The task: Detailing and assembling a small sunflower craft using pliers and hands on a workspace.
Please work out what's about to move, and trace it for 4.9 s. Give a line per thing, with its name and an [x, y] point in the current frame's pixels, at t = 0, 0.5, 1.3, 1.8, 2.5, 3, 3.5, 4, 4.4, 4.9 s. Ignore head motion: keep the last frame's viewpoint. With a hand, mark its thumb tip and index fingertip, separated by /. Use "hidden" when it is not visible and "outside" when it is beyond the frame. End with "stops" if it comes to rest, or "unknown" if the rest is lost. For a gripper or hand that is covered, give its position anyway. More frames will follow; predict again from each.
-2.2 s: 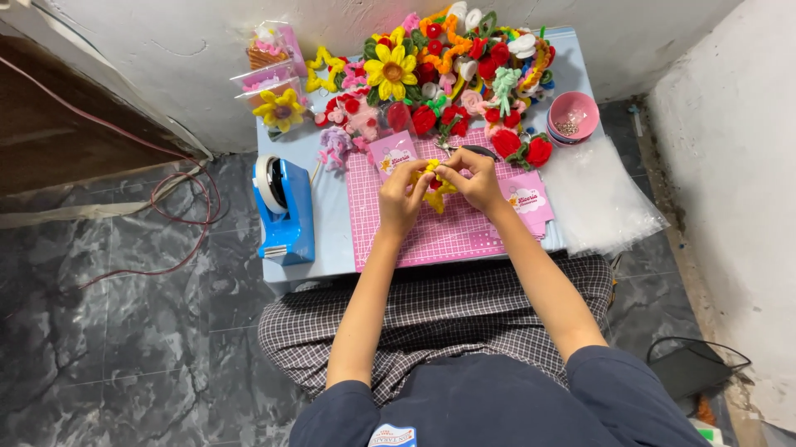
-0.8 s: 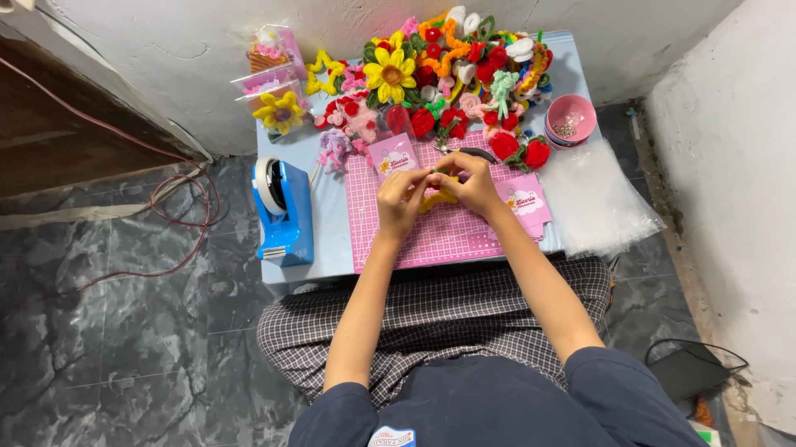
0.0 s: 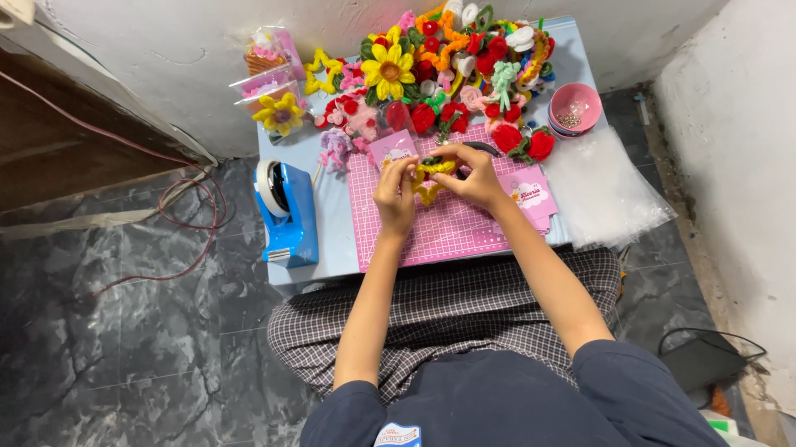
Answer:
yellow pipe-cleaner star with red flower center: [432, 178] [432, 168] [430, 157] [436, 158] [434, 149] [436, 153] [442, 153] [439, 161] [454, 146] [461, 171]
left hand: [411, 165]/[417, 159] [432, 170]/[416, 152] [414, 163]/[410, 153] [409, 164]/[405, 162] [429, 168]/[413, 149] [398, 164]/[405, 141] outside outside [474, 295]/[479, 275] [480, 273]/[475, 253]
right hand: [432, 176]/[430, 152] [435, 169]/[438, 149] [443, 154]/[449, 130] [460, 140]/[459, 135] [462, 140]/[461, 134] [449, 149]/[450, 132] [455, 149]/[457, 134] [450, 151]/[453, 136] [469, 137]/[465, 123] [476, 156]/[464, 147]

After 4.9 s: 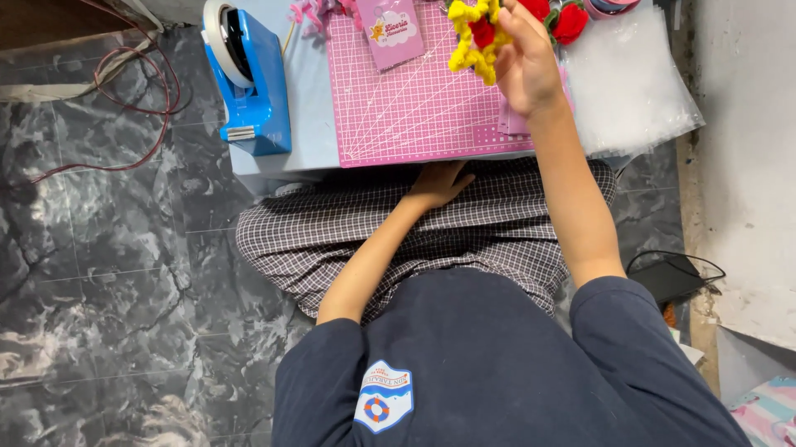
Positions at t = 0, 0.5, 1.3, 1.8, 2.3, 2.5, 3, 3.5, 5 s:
yellow pipe-cleaner star with red flower center: [478, 36] [502, 79] [489, 189] [485, 193] [443, 84] [444, 87] [446, 99] [443, 107] [441, 113]
left hand: [474, 177]/[471, 157] [482, 177]/[477, 170] [454, 170]/[450, 154] [452, 174]/[476, 185] [439, 80]/[435, 62] [427, 79]/[432, 58] [451, 92]/[443, 64] [450, 92]/[435, 81] [444, 89]/[440, 79]
right hand: [500, 14]/[485, 1] [523, 59]/[515, 45] [474, 162]/[485, 147] [482, 164]/[471, 155] [450, 76]/[453, 47] [462, 72]/[454, 48] [457, 78]/[455, 52] [466, 73]/[447, 71] [451, 91]/[444, 77]

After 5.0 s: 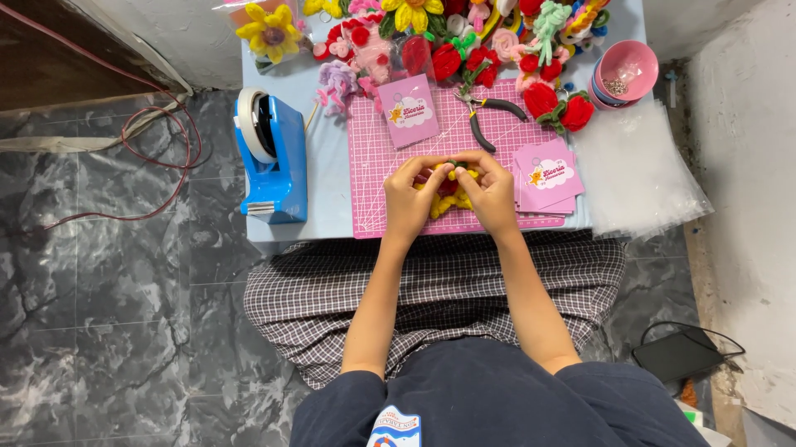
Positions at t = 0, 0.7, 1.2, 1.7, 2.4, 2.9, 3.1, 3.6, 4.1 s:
yellow pipe-cleaner star with red flower center: [449, 189] [456, 180] [458, 170] [460, 163] [451, 154] [446, 154] [453, 148] [458, 145] [451, 143]
left hand: [453, 167]/[449, 157] [457, 170]/[449, 144] [440, 161]/[444, 145] [461, 177]/[449, 136] [453, 169]/[432, 144] [446, 164]/[427, 145] [430, 158]/[431, 142] [452, 167]/[438, 133] [444, 162]/[431, 134]
right hand: [460, 168]/[453, 155] [479, 152]/[477, 153] [459, 164]/[474, 144] [471, 155]/[484, 140] [453, 166]/[476, 128] [446, 177]/[466, 134] [457, 166]/[477, 133] [466, 156]/[478, 135] [468, 158]/[469, 146]

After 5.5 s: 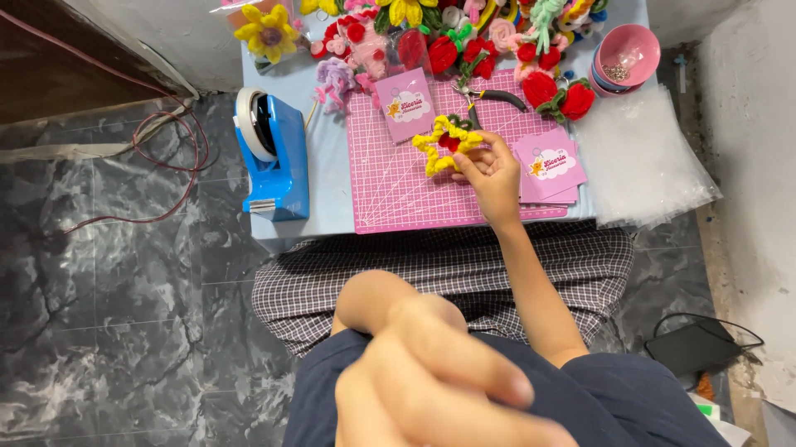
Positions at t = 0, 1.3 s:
left hand: [537, 270]/[506, 249] outside

